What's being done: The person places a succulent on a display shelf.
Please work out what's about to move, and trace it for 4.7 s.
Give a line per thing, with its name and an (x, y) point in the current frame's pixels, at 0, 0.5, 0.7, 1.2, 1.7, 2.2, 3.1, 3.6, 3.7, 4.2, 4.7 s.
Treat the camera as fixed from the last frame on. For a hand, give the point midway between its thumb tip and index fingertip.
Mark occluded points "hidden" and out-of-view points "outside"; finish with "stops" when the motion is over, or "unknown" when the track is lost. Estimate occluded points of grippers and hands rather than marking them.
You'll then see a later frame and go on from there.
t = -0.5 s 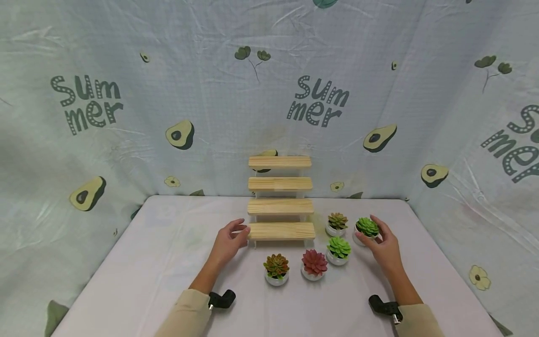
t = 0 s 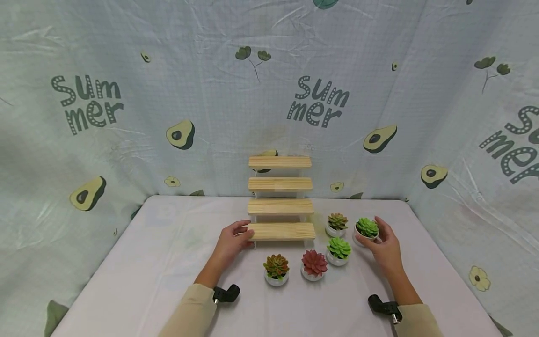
green succulent in tall white pot: (366, 231) (366, 231) (366, 231) (366, 231) (364, 230) (360, 219) (351, 202) (336, 189) (333, 187) (314, 176) (303, 169)
right hand: (364, 225) (364, 227) (363, 228) (362, 229) (360, 228) (356, 216) (347, 199) (332, 187) (328, 185) (310, 176) (298, 168)

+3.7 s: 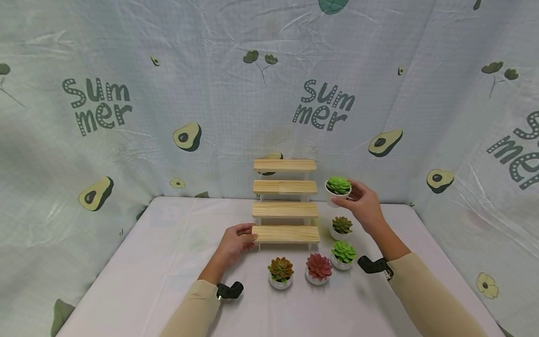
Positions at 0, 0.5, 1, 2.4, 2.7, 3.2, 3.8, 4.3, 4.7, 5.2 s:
green succulent in tall white pot: (339, 190) (319, 179) (308, 172) (275, 156) (271, 153) stops
right hand: (333, 188) (315, 179) (304, 171) (272, 155) (268, 151) (268, 150) (267, 152) (275, 157) (296, 168) (319, 192)

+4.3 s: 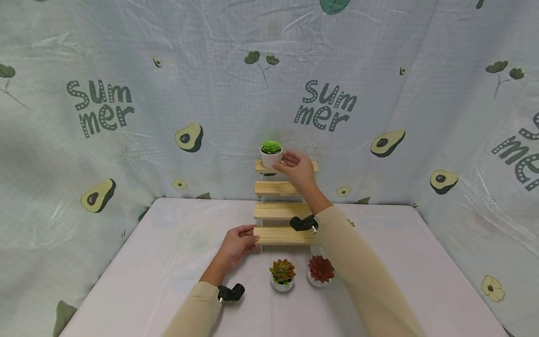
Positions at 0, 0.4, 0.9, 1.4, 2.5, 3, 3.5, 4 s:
right hand: (276, 157) (298, 168) (321, 192) (337, 225) (342, 254) (341, 256) (341, 256) (339, 250)

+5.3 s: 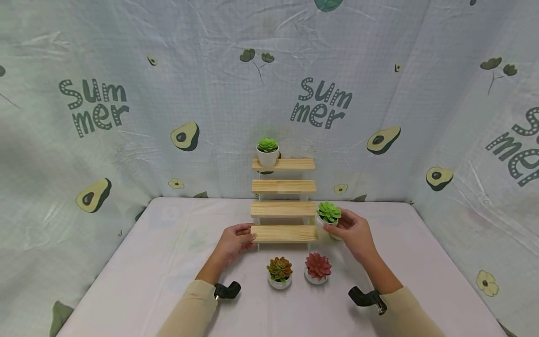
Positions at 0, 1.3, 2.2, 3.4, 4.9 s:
bright green succulent in short white pot: (328, 215) (316, 185) (305, 168) (301, 154) (299, 152)
right hand: (324, 217) (312, 186) (302, 168) (298, 153) (308, 162)

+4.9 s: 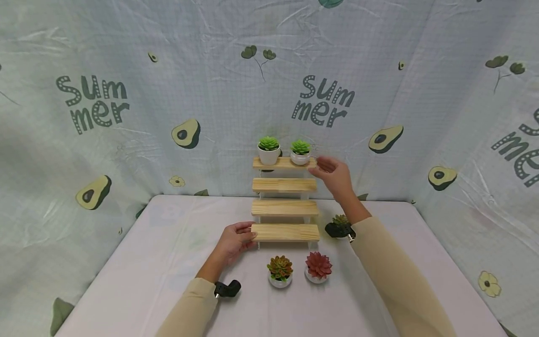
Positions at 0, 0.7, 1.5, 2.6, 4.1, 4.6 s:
olive-green succulent in short white pot: (340, 224) (340, 224) (340, 224) (342, 227) (338, 214) (326, 202)
right hand: (310, 163) (330, 192) (337, 218) (336, 227) (331, 215) (319, 203)

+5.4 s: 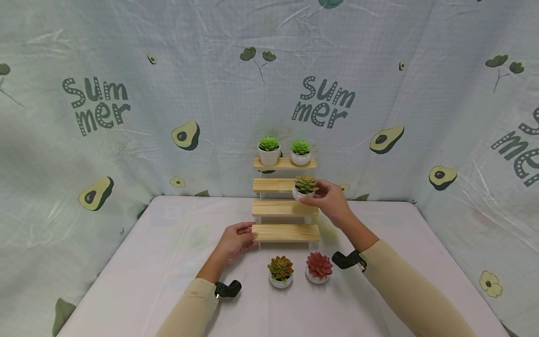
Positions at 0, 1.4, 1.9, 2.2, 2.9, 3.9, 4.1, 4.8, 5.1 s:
olive-green succulent in short white pot: (305, 189) (275, 177) (270, 176) stops
red succulent in short white pot: (318, 268) (318, 268) (318, 268) (318, 268) (318, 268) (318, 268) (318, 268) (319, 264) (319, 257)
right hand: (299, 189) (271, 179) (268, 177) (269, 176) (274, 178) (312, 251) (314, 261) (314, 265) (314, 258)

